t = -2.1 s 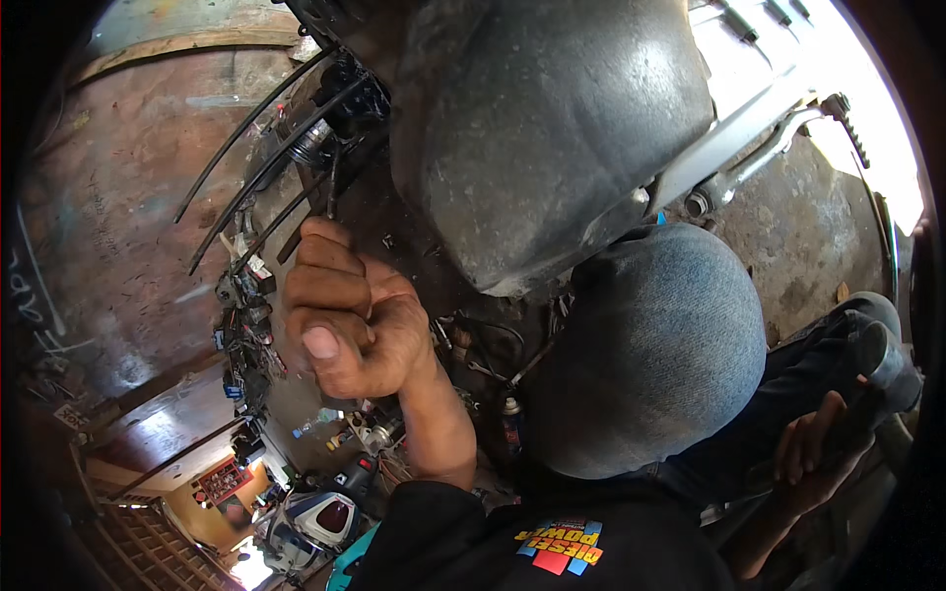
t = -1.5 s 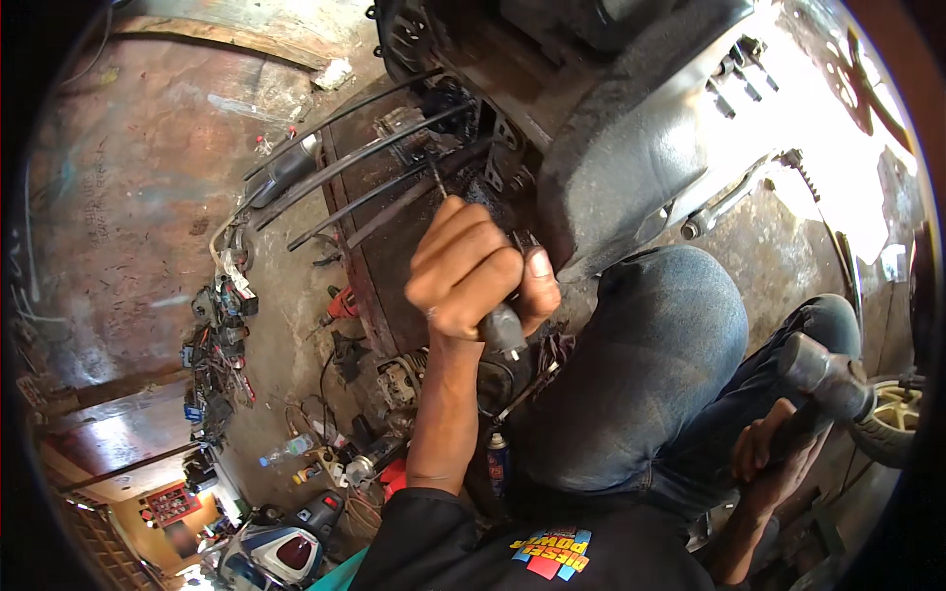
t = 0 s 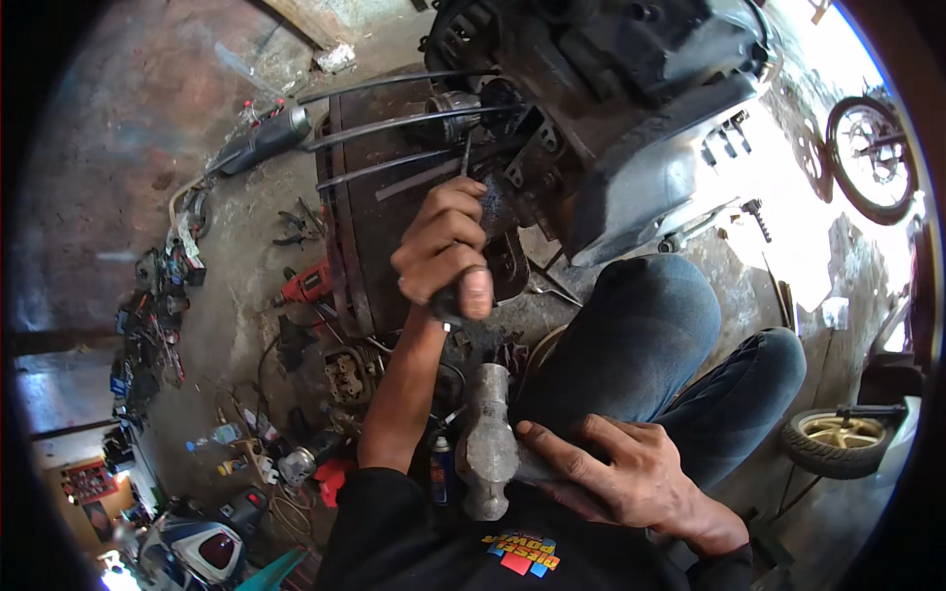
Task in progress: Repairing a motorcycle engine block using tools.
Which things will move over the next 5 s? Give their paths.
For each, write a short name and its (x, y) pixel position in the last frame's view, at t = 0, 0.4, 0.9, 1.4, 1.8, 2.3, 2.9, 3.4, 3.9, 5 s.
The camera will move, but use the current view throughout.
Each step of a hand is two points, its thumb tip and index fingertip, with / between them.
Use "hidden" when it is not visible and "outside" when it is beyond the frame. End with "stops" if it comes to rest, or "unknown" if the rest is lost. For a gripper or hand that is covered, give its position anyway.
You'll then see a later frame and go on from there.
black-handled screwdriver: (457, 236) (471, 242) (488, 244) (490, 229) (521, 223) (517, 218) (503, 216) (510, 221) (513, 222) (513, 211)
ball-peen hammer: (532, 460) (590, 440) (608, 424) (611, 463) (605, 452) (650, 548) (610, 395) (637, 409) (621, 409) (658, 528)
left hand: (485, 268)/(471, 255) (521, 247)/(501, 244) (537, 240)/(520, 243) (543, 223)/(516, 238) (566, 205)/(538, 229) (561, 197)/(537, 226) (556, 199)/(527, 229) (558, 189)/(529, 227) (564, 201)/(537, 225) (568, 198)/(536, 223)
right hand: (550, 479)/(526, 429) (567, 468)/(584, 395) (581, 461)/(601, 395) (586, 479)/(590, 399) (599, 452)/(588, 390) (627, 525)/(635, 500) (609, 423)/(600, 370) (632, 425)/(642, 368) (597, 444)/(612, 383) (625, 505)/(658, 473)

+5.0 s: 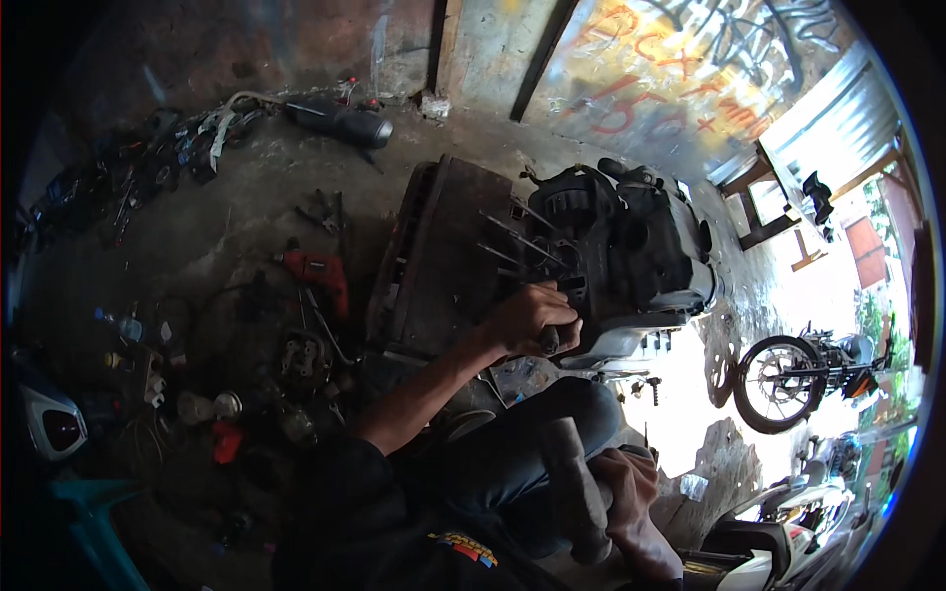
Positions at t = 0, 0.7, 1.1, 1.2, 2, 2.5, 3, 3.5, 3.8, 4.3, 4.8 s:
black-handled screwdriver: (547, 322) (547, 314) (545, 352) (531, 371) (548, 335) (530, 387) hidden hidden hidden hidden hidden
ball-peen hammer: (588, 495) (576, 444) (627, 450) (650, 458) (611, 455) (612, 442) (659, 428) (611, 303) (601, 284) (510, 286) (506, 262)
left hand: (577, 330)/(556, 334) (573, 326)/(557, 327) (576, 358)/(563, 357) (565, 372)/(547, 371) (569, 346)/(538, 341) (549, 394)/(527, 385) (466, 378)/(451, 375) (503, 248)/(500, 257) (513, 258)/(519, 256) (508, 271)/(519, 263) (511, 274)/(523, 265)
right hand: (570, 481)/(593, 462) (557, 457)/(576, 434) (615, 458)/(620, 442) (644, 466)/(636, 452) (613, 458)/(597, 453) (616, 446)/(595, 442) (666, 434)/(657, 427) (615, 306)/(616, 298) (599, 293)/(612, 280) (548, 338)/(535, 271) (523, 310)/(536, 267)

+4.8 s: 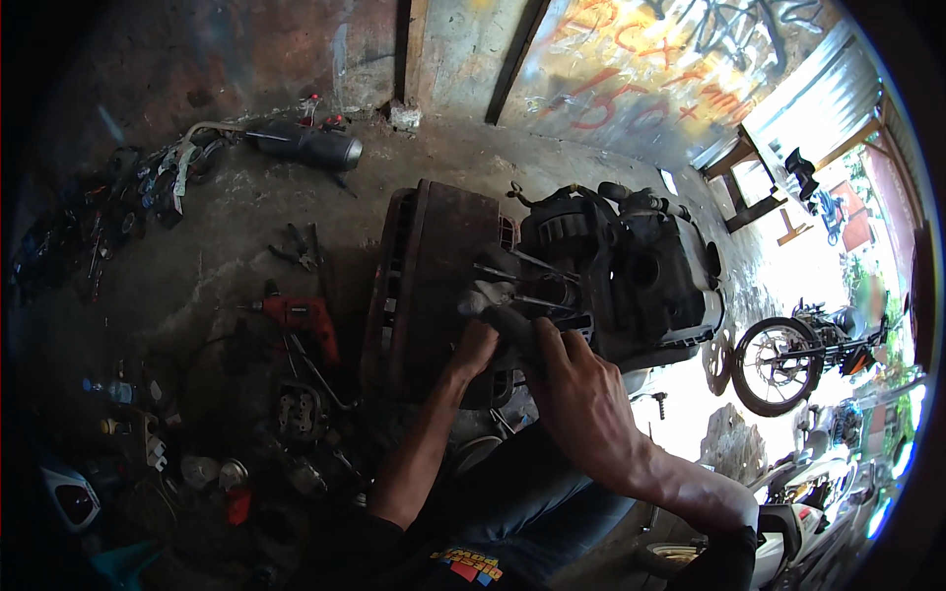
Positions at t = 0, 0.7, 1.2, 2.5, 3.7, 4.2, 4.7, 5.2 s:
ball-peen hammer: (510, 322) (486, 337) (450, 344) (642, 341) (595, 322) (466, 406) (501, 363) (488, 360)
left hand: (509, 310)/(520, 299) (470, 444)/(483, 435) (453, 458)/(466, 449) (513, 302)/(521, 291) (513, 296)/(526, 295) (515, 315)/(521, 292) (381, 278)/(414, 259) (545, 242)/(569, 234)
right hand: (533, 373)/(544, 325) (469, 370)/(494, 361) (446, 381)/(472, 365) (654, 360)/(617, 355) (602, 338)/(590, 339) (491, 445)/(493, 403) (496, 390)/(521, 356) (487, 395)/(509, 361)

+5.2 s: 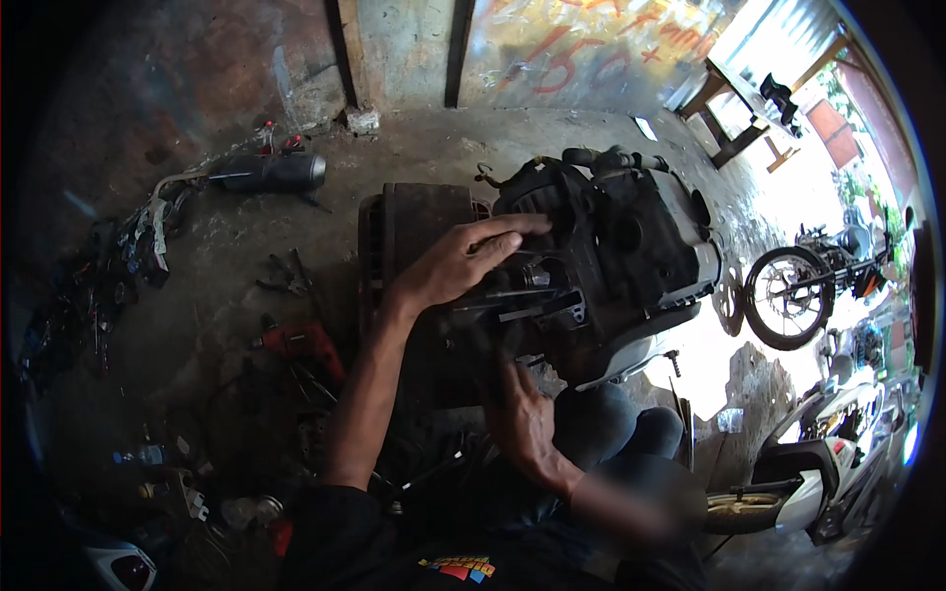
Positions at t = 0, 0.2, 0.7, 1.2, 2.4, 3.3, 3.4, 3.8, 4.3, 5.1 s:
ball-peen hammer: (485, 355) (470, 375) (500, 362) (601, 389) (621, 301) (585, 308) (586, 304) (605, 302) (612, 302) (427, 388)
left hand: (511, 229)/(538, 213) (512, 245)/(542, 225) (505, 239)/(532, 212) (441, 283)/(450, 301) (486, 277)/(492, 268) (489, 278)/(504, 278) (494, 277)/(508, 280) (500, 259)/(503, 284) (498, 281)/(515, 278) (307, 249)/(325, 248)
right hand: (490, 390)/(506, 352) (479, 405)/(487, 365) (499, 384)/(520, 347) (621, 434)/(584, 403) (624, 337)/(612, 336) (592, 349)/(618, 316) (588, 348)/(611, 318) (601, 355)/(616, 327) (606, 353)/(627, 321) (458, 430)/(468, 390)

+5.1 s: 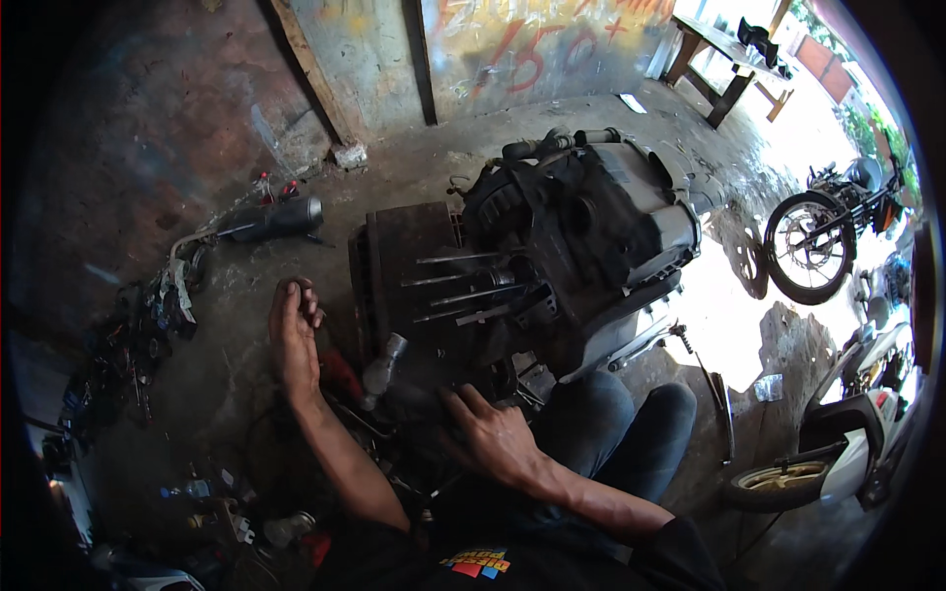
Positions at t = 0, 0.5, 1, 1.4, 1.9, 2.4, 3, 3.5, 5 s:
ball-peen hammer: (418, 396) (433, 378) (464, 352) (458, 369) (465, 379) (517, 440) (541, 447) (578, 468) (609, 387)
red electric drill: (336, 369) (336, 369) (336, 369) (336, 369) (336, 369) hidden hidden hidden (291, 384)
left hand: (292, 288)/(309, 284) (449, 211)/(455, 193) (470, 243)/(461, 219) (464, 244)/(463, 220) (461, 245)/(452, 234) (486, 263)/(440, 267) (506, 267)/(454, 273) (498, 267)/(446, 276) (268, 366)/(278, 366)
right hand: (452, 433)/(458, 394) (458, 415)/(462, 370) (472, 403)/(482, 360) (478, 405)/(489, 369) (468, 423)/(479, 387) (504, 496)/(484, 468) (545, 519)/(512, 501) (580, 534)/(537, 497) (599, 391)/(618, 390)

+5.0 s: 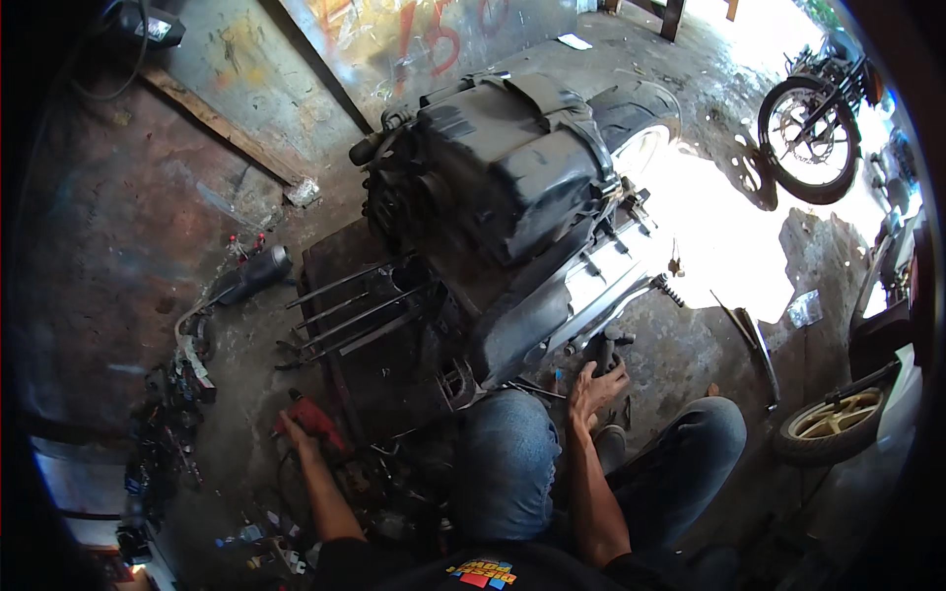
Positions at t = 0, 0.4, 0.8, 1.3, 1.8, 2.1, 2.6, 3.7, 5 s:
ball-peen hammer: (605, 359) (620, 331) hidden hidden hidden hidden hidden hidden hidden
red electric drill: (310, 420) (243, 510) (321, 555) (569, 482) (618, 428) (610, 411) (607, 401) (595, 396) (572, 467)
left hand: (278, 410)/(290, 407) (201, 491)/(215, 474) (275, 545)/(280, 444) (559, 418)/(540, 366) (507, 308)/(560, 308) (484, 287)/(527, 295) (465, 280)/(507, 280) (456, 275)/(493, 269) (396, 281)/(377, 266)
right hand: (598, 365)/(620, 358) (481, 511)/(471, 451) outside/(384, 468) (630, 545)/(593, 470) (664, 515)/(666, 400) (675, 481)/(662, 337) (678, 443)/(653, 325) (665, 431)/(636, 313) (698, 533)/(631, 385)

